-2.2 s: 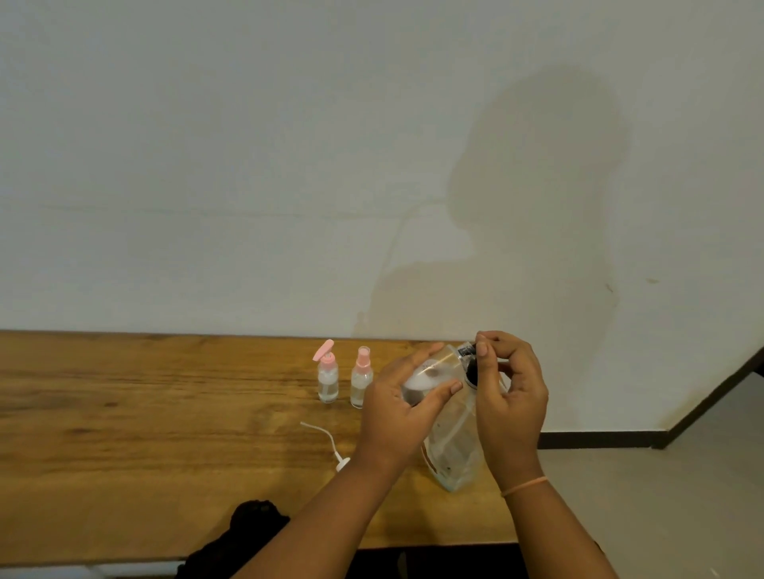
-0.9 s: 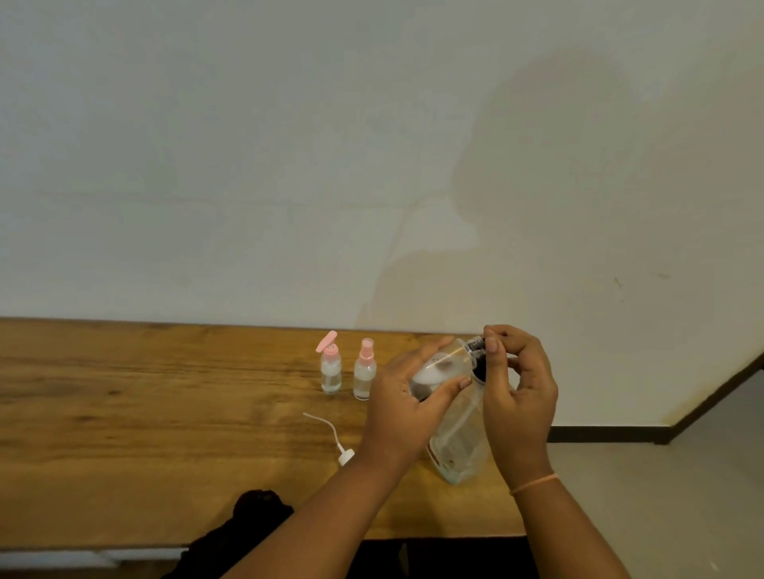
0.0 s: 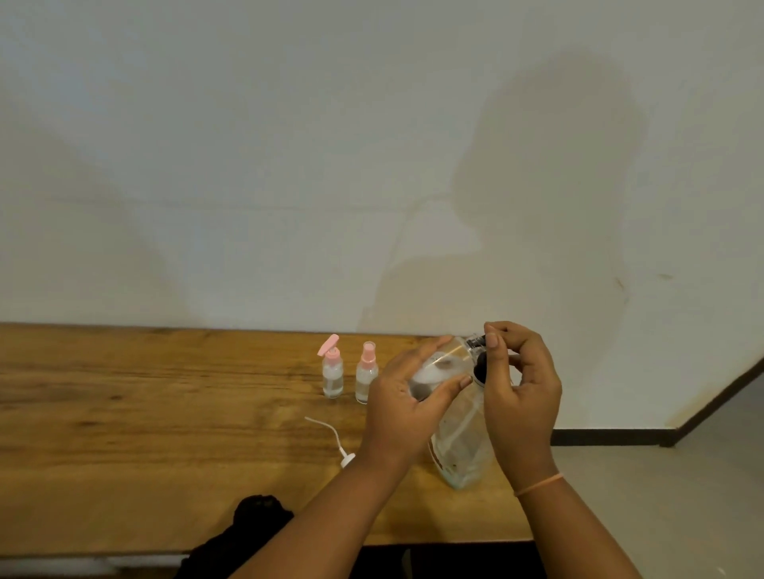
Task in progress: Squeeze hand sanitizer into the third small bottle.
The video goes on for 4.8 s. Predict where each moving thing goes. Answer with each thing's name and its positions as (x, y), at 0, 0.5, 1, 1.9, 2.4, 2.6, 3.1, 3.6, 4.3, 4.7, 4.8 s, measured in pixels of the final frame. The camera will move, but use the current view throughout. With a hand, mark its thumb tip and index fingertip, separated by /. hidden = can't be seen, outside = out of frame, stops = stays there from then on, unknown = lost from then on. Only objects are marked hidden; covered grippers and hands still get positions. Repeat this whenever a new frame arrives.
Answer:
left hand: (468, 377)/(453, 332) (475, 380)/(460, 353) (485, 368)/(472, 317) (476, 377)/(468, 327) stops

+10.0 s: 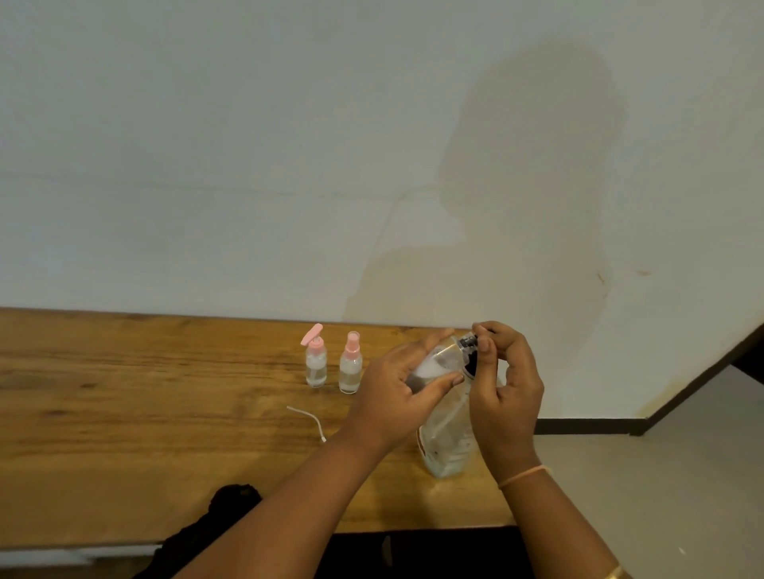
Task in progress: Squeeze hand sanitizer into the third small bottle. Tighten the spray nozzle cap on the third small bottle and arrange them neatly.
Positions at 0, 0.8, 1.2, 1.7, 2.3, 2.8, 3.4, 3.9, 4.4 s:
small clear bottle: (438, 364) (438, 358) (440, 360) (404, 352) (323, 360) (306, 365) (286, 361) stops
white spray nozzle cap with tube: (322, 437) (322, 437) (322, 437) (322, 437) (322, 437) (335, 450) (361, 382) (367, 377) (361, 373)
large sanitizer bottle with black pump: (452, 421) (452, 420) (453, 420) (459, 411) (451, 431) (462, 405) stops
left hand: (460, 374)/(454, 321) (460, 370)/(452, 316) (470, 369)/(459, 316) (436, 366)/(416, 322) (351, 361)/(328, 335) (332, 367)/(311, 348) (311, 366)/(293, 342) stops
right hand: (488, 337)/(478, 327) (489, 332)/(480, 320) (488, 332)/(480, 319) (491, 327)/(489, 308) (466, 353)/(466, 324) (323, 448)/(337, 419) (352, 382)/(356, 360) (361, 379)/(358, 352) (371, 384)/(354, 354)

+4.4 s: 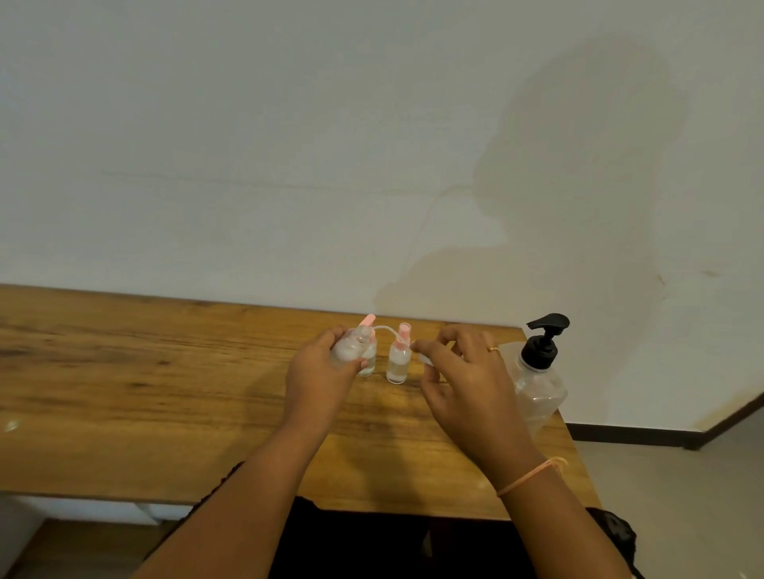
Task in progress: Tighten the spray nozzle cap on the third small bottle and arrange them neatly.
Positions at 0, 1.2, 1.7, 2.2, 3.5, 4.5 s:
small clear bottle: (349, 347) (416, 368) (431, 367) (425, 368) (433, 370) (431, 370)
white spray nozzle cap with tube: (425, 359) (445, 341) (460, 331) (444, 333) (461, 326) (449, 329)
left hand: (368, 355)/(354, 328) (440, 379)/(423, 336) (445, 374)/(435, 346) (450, 375)/(434, 340) (462, 372)/(439, 350) (464, 375)/(439, 346)
right hand: (429, 372)/(414, 343) (427, 353)/(432, 341) (419, 339)/(444, 310) (435, 344)/(434, 327) (421, 342)/(448, 312) (441, 340)/(438, 318)

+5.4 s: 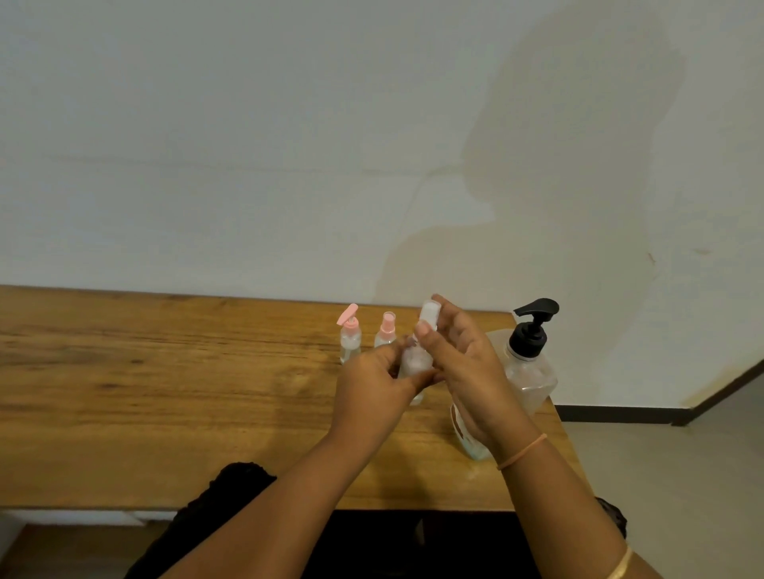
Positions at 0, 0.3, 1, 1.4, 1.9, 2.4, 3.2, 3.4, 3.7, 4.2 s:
small clear bottle: (415, 362) (418, 366) (422, 366) (415, 365) (417, 369) (417, 375) (357, 384) (340, 378) (311, 369) (308, 336)
white spray nozzle cap with tube: (427, 316) (432, 321) (437, 323) (424, 322) (427, 325) (424, 323) (354, 332) (339, 329) (320, 338) (309, 313)
left hand: (445, 365)/(424, 340) (448, 370)/(426, 339) (451, 373)/(427, 347) (443, 361)/(430, 354) (443, 374)/(433, 366) (436, 374)/(433, 358) (368, 389)/(374, 362) (356, 384)/(355, 355) (331, 376)/(324, 349) (325, 338)/(312, 320)
right hand: (415, 325)/(420, 302) (412, 333)/(427, 317) (412, 326)/(425, 313) (412, 331)/(410, 316) (412, 330)/(408, 325) (409, 329)/(400, 325) (351, 343)/(338, 333) (330, 338)/(318, 331) (331, 342)/(329, 324) (368, 355)/(365, 356)

